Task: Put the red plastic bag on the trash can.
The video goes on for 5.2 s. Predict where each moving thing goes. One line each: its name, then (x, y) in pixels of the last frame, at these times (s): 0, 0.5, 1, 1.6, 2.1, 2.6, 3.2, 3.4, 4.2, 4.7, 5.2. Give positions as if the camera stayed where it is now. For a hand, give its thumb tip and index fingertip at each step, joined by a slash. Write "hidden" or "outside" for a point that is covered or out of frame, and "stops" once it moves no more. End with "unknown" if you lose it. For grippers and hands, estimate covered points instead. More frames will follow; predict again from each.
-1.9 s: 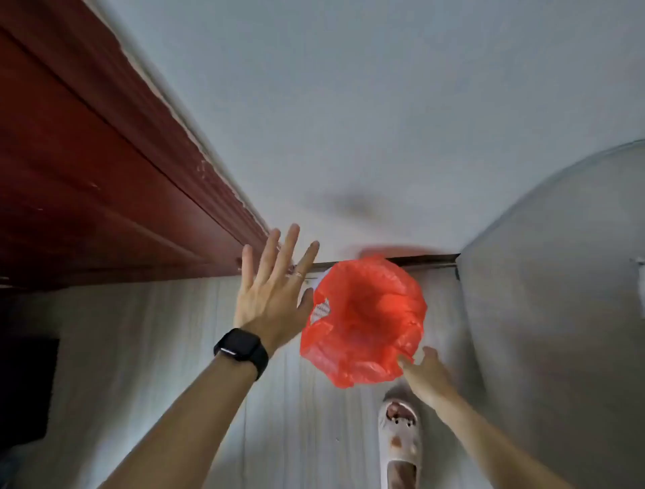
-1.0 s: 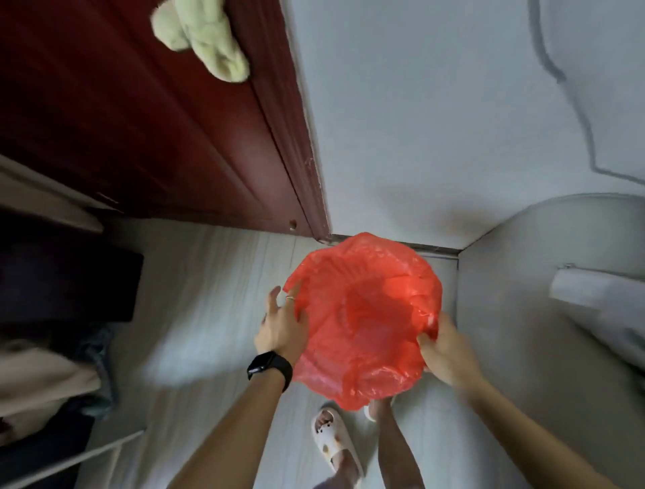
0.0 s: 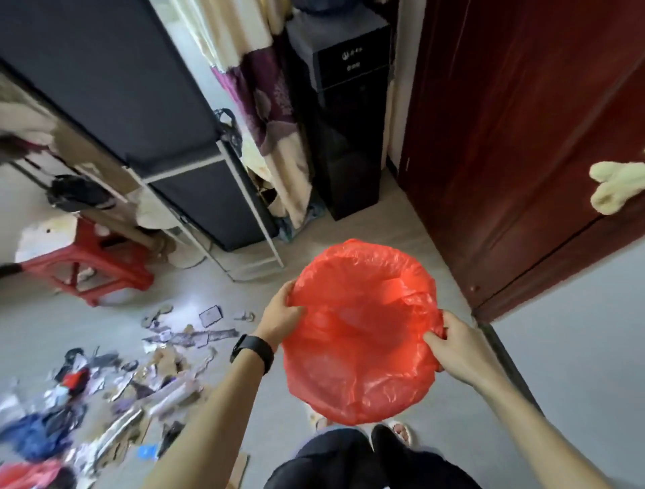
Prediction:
trash can lined with red bag: (361, 331) (199, 407) outside outside outside (16, 467) (15, 462) outside outside outside outside
left hand: (305, 312)/(305, 284) outside/(88, 457) outside outside outside outside outside outside outside outside outside
right hand: (426, 332)/(425, 333) (221, 399)/(227, 358) outside outside outside outside outside outside outside outside outside

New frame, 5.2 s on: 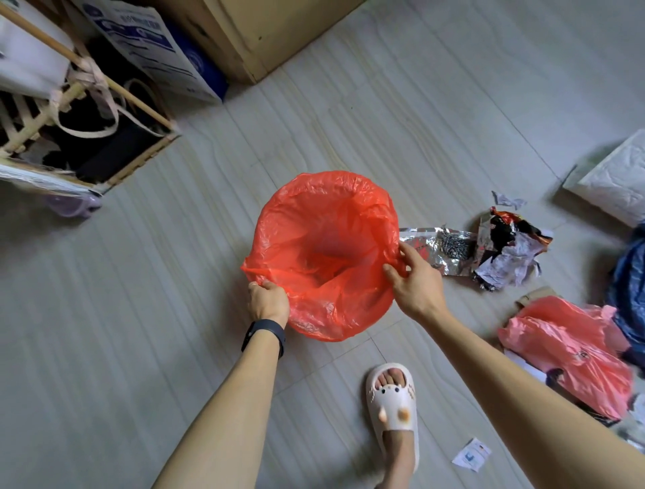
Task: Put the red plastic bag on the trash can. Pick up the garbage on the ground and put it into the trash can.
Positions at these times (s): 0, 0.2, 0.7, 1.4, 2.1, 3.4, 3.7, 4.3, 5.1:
trash can lined with red bag: (324, 255) (312, 254) (319, 288) stops
small white paper tag: (472, 455) (472, 455) (472, 455) (472, 455) (464, 376) hidden hidden hidden hidden
white paper piece with black strip: (525, 365) (525, 365) (525, 365) (525, 365) (520, 384) (348, 263) hidden hidden hidden
black and orange wrapper with crumpled paper: (510, 248) (510, 248) (510, 248) (510, 248) (510, 248) (510, 248) (510, 248) (492, 243) (524, 257)
dark bubble wrap scrap: (457, 246) (457, 246) (457, 246) (457, 246) (457, 246) (457, 246) (457, 246) (453, 244) (436, 233)
left hand: (261, 280)/(256, 286) (266, 283)/(238, 283) (466, 413)/(467, 374) (469, 457)/(476, 428) (461, 376)/(461, 367) (376, 299)/(376, 286) (479, 265)/(476, 241) (458, 247)/(451, 238) (422, 241)/(424, 217)
right hand: (385, 266)/(392, 239) (374, 270)/(380, 243) (519, 400)/(527, 381) (527, 397)/(521, 374) (550, 413)/(540, 398) (419, 326)/(414, 315) (520, 295)/(528, 287) (507, 258)/(514, 239) (581, 284)/(587, 280)

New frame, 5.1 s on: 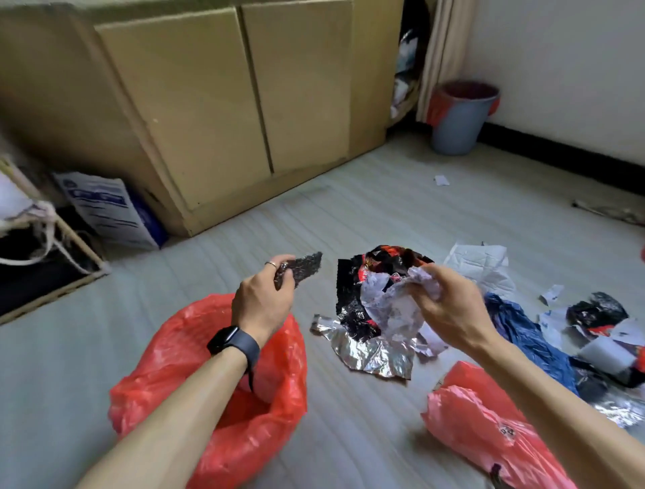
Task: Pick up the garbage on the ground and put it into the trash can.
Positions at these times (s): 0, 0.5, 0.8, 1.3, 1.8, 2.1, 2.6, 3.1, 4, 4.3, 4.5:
black and orange wrapper with crumpled paper: (381, 292) (241, 370) (234, 390) stops
dark bubble wrap scrap: (300, 267) (164, 371) hidden hidden hidden hidden hidden hidden hidden hidden hidden
silver foil wrapper: (368, 351) (368, 351) (368, 351) (368, 351) (368, 351) (368, 351) (368, 351) (374, 357) (191, 343) (214, 404) (214, 404)
curled white paper scrap: (431, 341) (431, 341) (431, 341) (431, 341) (431, 341) (431, 341) (431, 341) (417, 356) (270, 318) (232, 382) hidden
left hand: (289, 271)/(290, 257) (156, 368)/(156, 353) (196, 374)/(185, 347) (255, 407)/(249, 367) (241, 357)/(234, 345) (314, 309)/(312, 286) (378, 351)/(368, 333) (357, 389)/(363, 375) (178, 321)/(204, 300) (204, 391)/(218, 348) (231, 362)/(227, 347)
right hand: (409, 285)/(412, 282) (247, 359)/(236, 347) (237, 393)/(218, 352) (272, 363)/(272, 318) (279, 353)/(281, 315) (381, 344)/(383, 322) (435, 346)/(436, 328) (428, 350)/(423, 338) (266, 329)/(262, 305) (236, 371)/(223, 341) (263, 354)/(265, 307)

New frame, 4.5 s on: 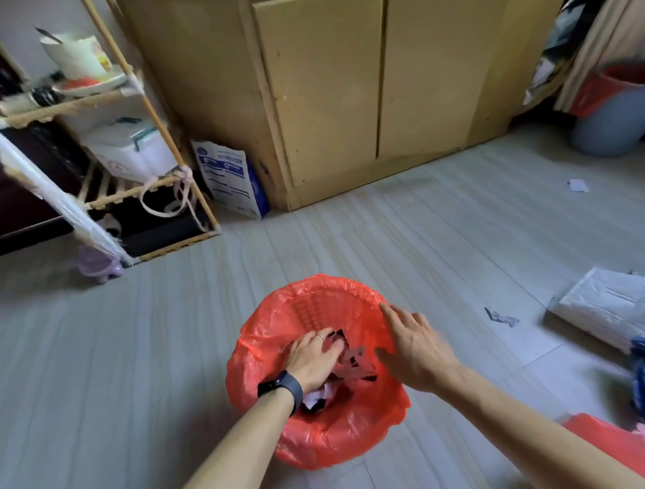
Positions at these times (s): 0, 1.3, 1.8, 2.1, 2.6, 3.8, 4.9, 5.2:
trash can lined with red bag: (317, 370) (317, 370) (317, 370) (317, 370) (317, 370) (337, 358) (453, 361) (453, 361)
pink plastic bag: (608, 442) (608, 442) (608, 442) (608, 442) (608, 442) (608, 442) (608, 442) outside
left hand: (340, 342)/(334, 326) (360, 321)/(368, 318) (531, 337)/(533, 326) (507, 335)/(518, 316) (499, 349)/(507, 352) (283, 371)/(263, 324) outside (619, 464)/(621, 461)
right hand: (377, 345)/(382, 299) (412, 342)/(423, 306) (606, 390)/(613, 368) (567, 378)/(570, 357) (555, 384)/(560, 366) (397, 380)/(409, 342) outside outside

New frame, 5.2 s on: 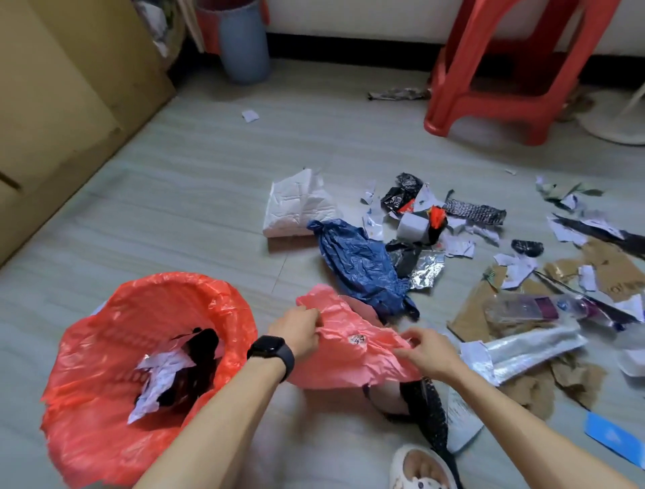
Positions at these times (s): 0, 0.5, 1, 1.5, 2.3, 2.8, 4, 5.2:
pink plastic bag: (348, 345) (326, 275) (272, 318) (323, 420) (370, 389) (317, 431) (308, 413) (303, 421)
left hand: (314, 330)/(319, 324) (248, 232)/(249, 212) (127, 298)/(115, 281) (261, 293)/(267, 245) (293, 348)/(270, 302) (245, 319)/(254, 312) (218, 387)/(230, 305) (247, 377)/(267, 335)
right hand: (392, 350)/(396, 340) (408, 279)/(412, 225) (406, 271)/(398, 249) (327, 337)/(299, 288) (387, 314)/(340, 287) (353, 326)/(341, 302) (316, 378)/(324, 359) (376, 358)/(342, 297)

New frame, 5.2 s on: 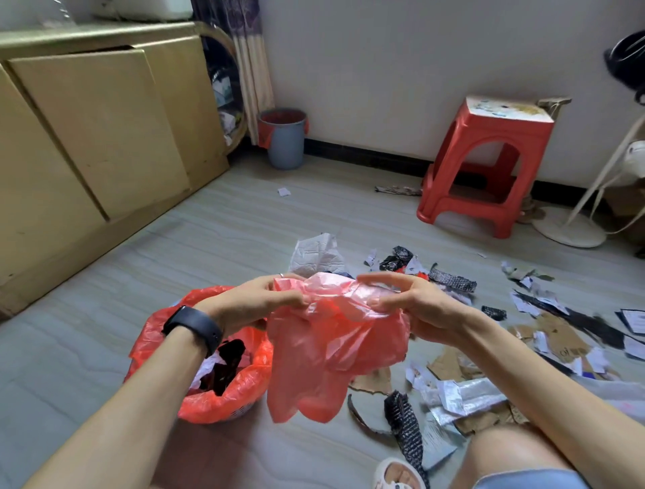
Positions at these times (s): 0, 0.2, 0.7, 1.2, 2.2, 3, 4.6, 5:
pink plastic bag: (333, 341) (332, 339) (328, 325) (331, 317) (327, 305) (323, 285) (213, 356) (220, 367)
left hand: (316, 300)/(318, 297) (301, 305)/(311, 284) (293, 302)/(295, 282) (286, 291)/(297, 280) (277, 293)/(279, 267) (257, 275)/(276, 277) (203, 364)/(199, 349) (218, 389)/(217, 365)
right hand: (372, 310)/(356, 285) (375, 312)/(362, 293) (382, 303)/(375, 288) (399, 298)/(382, 284) (379, 313)/(373, 316) (392, 291)/(385, 282) (223, 340)/(221, 341) (227, 377)/(231, 368)

